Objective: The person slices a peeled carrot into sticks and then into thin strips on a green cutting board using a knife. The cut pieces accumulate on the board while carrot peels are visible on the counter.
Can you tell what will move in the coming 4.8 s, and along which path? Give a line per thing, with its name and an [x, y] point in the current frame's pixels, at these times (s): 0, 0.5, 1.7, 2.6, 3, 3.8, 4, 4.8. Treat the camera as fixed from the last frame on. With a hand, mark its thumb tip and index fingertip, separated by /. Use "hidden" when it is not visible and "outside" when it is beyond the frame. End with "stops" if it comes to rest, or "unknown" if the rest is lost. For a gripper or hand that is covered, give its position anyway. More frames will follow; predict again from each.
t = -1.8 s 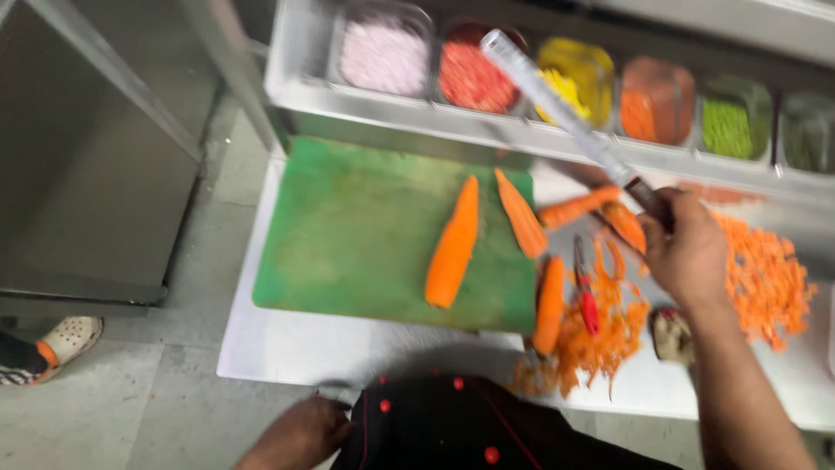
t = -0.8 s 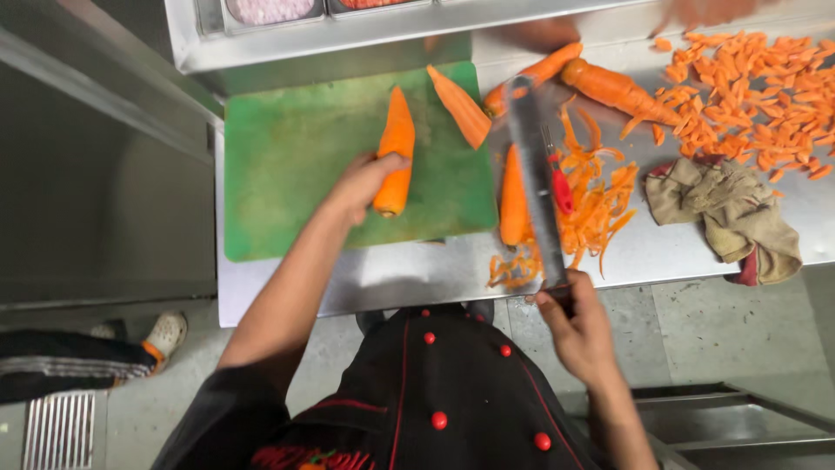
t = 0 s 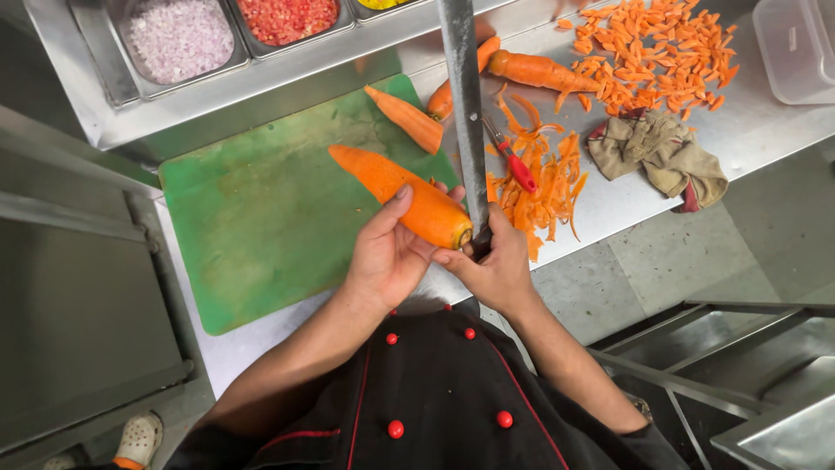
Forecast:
long knife with dark handle: [468, 131] [456, 126] [502, 188] [522, 181] [556, 182] [580, 212] [568, 204] [505, 150]
large peeled carrot: [404, 196] [410, 192] [442, 250] [317, 191] [265, 152] stops
tapered cut carrot half: [407, 120] [407, 120] [407, 120] [407, 120] [407, 120] [432, 124] [421, 140] [467, 203]
round carrot stem end: hidden [479, 218] [382, 181] [382, 181] [381, 186] [473, 176] stops
left hand: [402, 191]/[426, 185] [416, 184]/[431, 175] [408, 285]/[414, 229] [309, 207]/[292, 182] [371, 196]/[377, 179] [413, 121]/[441, 94] [403, 152]/[414, 127] [458, 188]/[495, 199]
right hand: [434, 257]/[477, 237] [460, 234]/[470, 221] [517, 221]/[503, 248] [536, 217]/[515, 244] [565, 225]/[535, 248] [576, 247]/[568, 266] [554, 250]/[546, 257] [479, 249]/[509, 232]

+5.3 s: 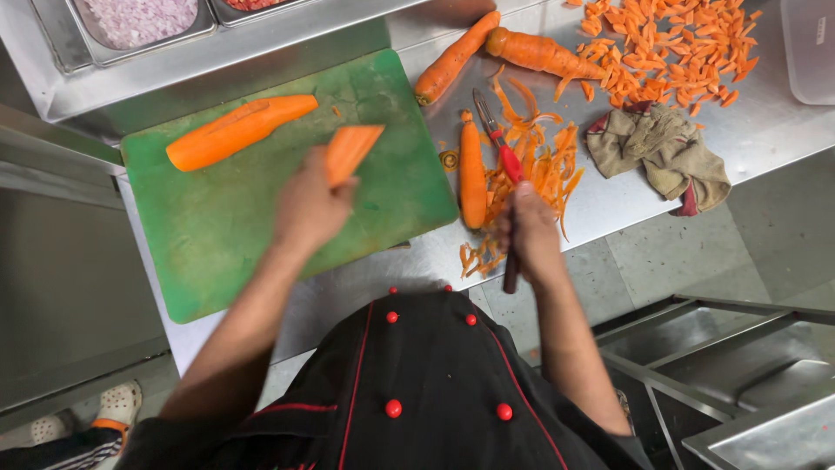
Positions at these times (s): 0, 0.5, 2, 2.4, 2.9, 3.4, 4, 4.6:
long knife with dark handle: [517, 163] [535, 174] [517, 176] [496, 124] [496, 127] [516, 135] [458, 201] [401, 201]
tapered cut carrot half: [342, 162] [278, 156] stops
small peeled carrot: [471, 172] [455, 173] [498, 202] [437, 156] [448, 175] [427, 163] [242, 214] [254, 196]
left hand: [351, 185]/[326, 160] [469, 168]/[443, 148] [473, 226]/[488, 183] [406, 133]/[428, 146] [420, 160]/[444, 168] [407, 160]/[423, 156] [280, 226]/[251, 197] [290, 213]/[279, 182]
right hand: [526, 186]/[511, 207] [505, 230]/[508, 235] [527, 209]/[513, 242] [469, 229]/[500, 221] [472, 217]/[483, 198] [525, 183]/[488, 208] [467, 252]/[477, 237] [403, 233]/[397, 215]

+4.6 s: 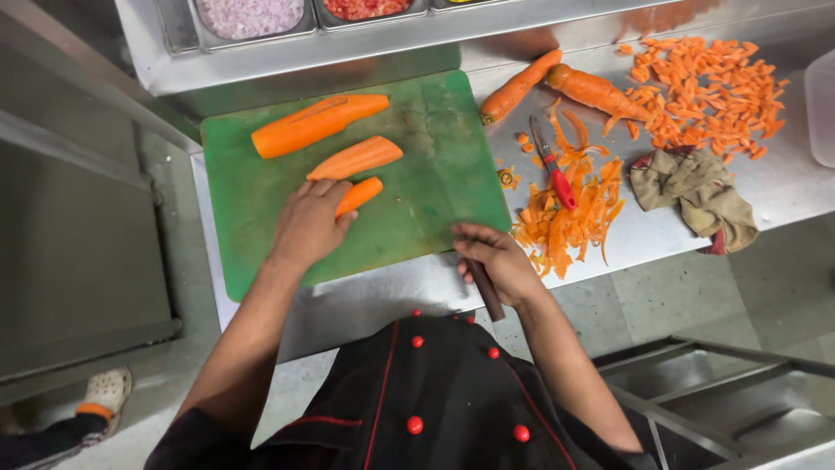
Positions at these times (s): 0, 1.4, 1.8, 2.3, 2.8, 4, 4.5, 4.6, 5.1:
long knife with dark handle: [462, 215] [471, 226] [494, 215] [449, 248] [477, 226] [483, 208] [473, 185] [472, 186] [460, 190]
small peeled carrot: [354, 197] [361, 192] [367, 192] [363, 186] [384, 212] [462, 195] stops
left hand: [353, 215]/[347, 183] [376, 202]/[353, 172] [380, 218]/[358, 185] [380, 211]/[332, 161] [392, 217]/[361, 176] [470, 186]/[464, 176] [467, 185]/[462, 175] stops
right hand: [463, 246]/[453, 228] [474, 262]/[470, 242] [495, 275]/[498, 250] [478, 308]/[477, 278] [488, 296]/[504, 270] [491, 271]/[510, 273] [496, 263]/[515, 263] [494, 265]/[514, 265] [483, 265]/[501, 270]

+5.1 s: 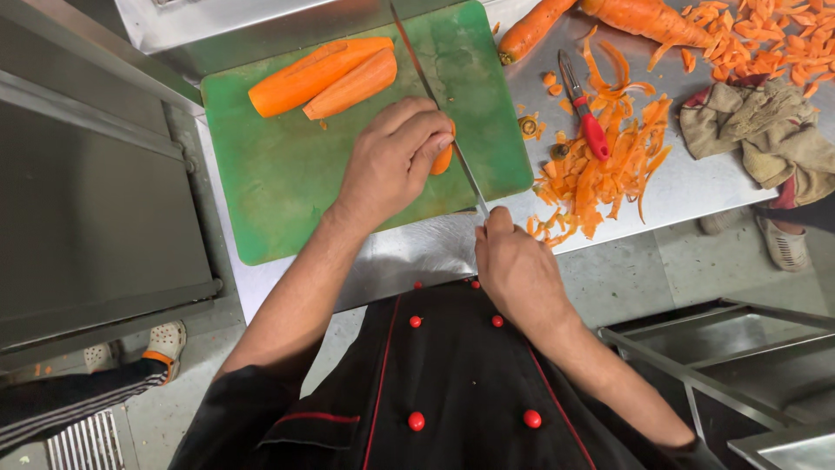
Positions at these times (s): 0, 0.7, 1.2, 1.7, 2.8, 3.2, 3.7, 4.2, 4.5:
long knife with dark handle: [454, 146] [457, 169] [466, 187] [465, 141] [459, 148] [458, 164] [463, 193] stops
flat carrot slice: hidden hidden hidden hidden hidden hidden [506, 131] [533, 137] [533, 137]
right hand: [479, 231]/[499, 237] [478, 245]/[494, 247] [488, 259]/[504, 257] [487, 232]/[510, 233] [479, 237]/[499, 241] [477, 243]/[494, 243] [482, 257]/[494, 254] stops

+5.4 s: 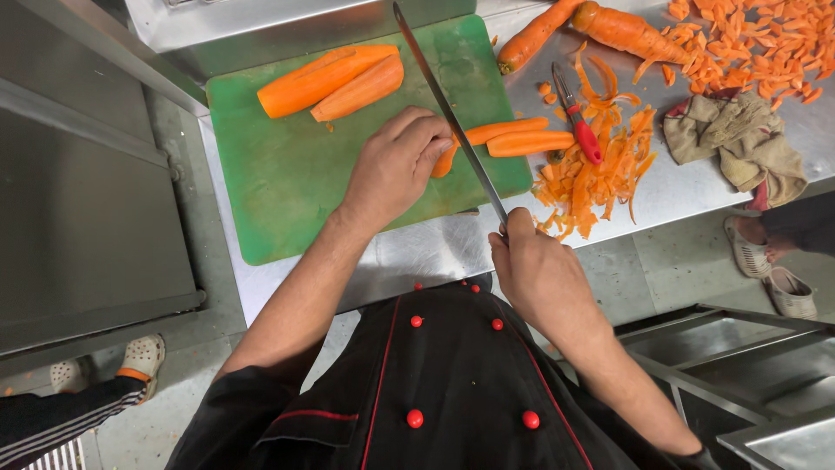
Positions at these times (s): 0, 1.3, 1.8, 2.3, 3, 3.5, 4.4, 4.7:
long knife with dark handle: [466, 146] [458, 170] [463, 198] [467, 206] [467, 202] [462, 201] [436, 154] [440, 170]
small peeled carrot: [444, 157] [449, 148] [437, 149] [440, 155] [431, 143] [418, 148] stops
left hand: [449, 144]/[443, 135] [463, 160]/[448, 142] [451, 148]/[439, 129] [450, 160]/[437, 136] [433, 130]/[433, 110] [411, 129]/[406, 107] [419, 147]/[412, 119] [418, 147]/[409, 121]
right hand: [493, 239]/[516, 238] [490, 251]/[509, 250] [494, 254]/[505, 251] [490, 263]/[503, 262] [488, 262]/[503, 257] [491, 267]/[509, 261] [469, 235]/[490, 230] [469, 249]/[489, 246]

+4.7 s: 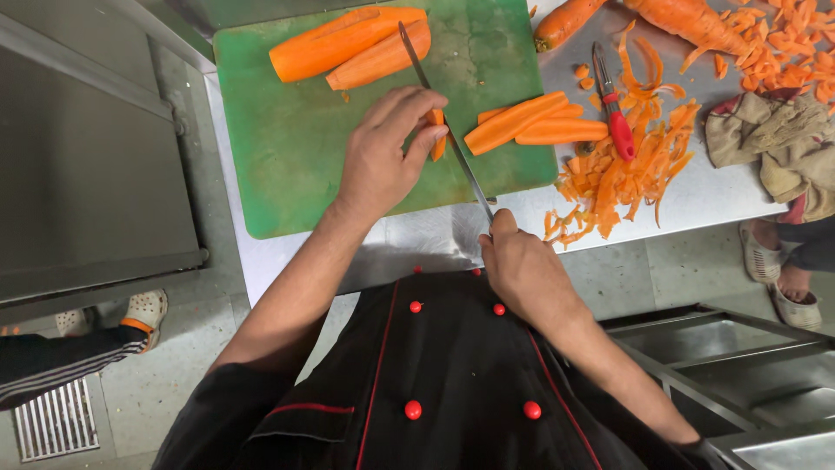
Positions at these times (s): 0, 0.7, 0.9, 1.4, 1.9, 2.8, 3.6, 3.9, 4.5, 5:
long knife with dark handle: [459, 154] [468, 202] [470, 199] [464, 148] [460, 140] [460, 168] [470, 200] [474, 201] [486, 200] [490, 197]
small peeled carrot: [437, 133] [434, 133] [433, 137] [437, 139] [437, 143] [439, 138] [443, 127] [442, 124] [394, 150] [415, 162]
left hand: [441, 130]/[436, 100] [434, 123]/[430, 100] [434, 119]/[434, 100] [435, 115]/[429, 104] [437, 119]/[429, 109] [441, 127]/[432, 109] [458, 131]/[440, 94] [452, 127]/[437, 96] [371, 142]/[369, 110] [321, 140]/[285, 86]
right hand: [483, 241]/[503, 240] [492, 278]/[505, 274] [494, 275]/[511, 270] [494, 245]/[517, 242] [490, 249]/[515, 246] [487, 254]/[506, 256] [493, 269]/[503, 269] [497, 272]/[505, 272] [508, 273]/[527, 266] [512, 266]/[532, 256]

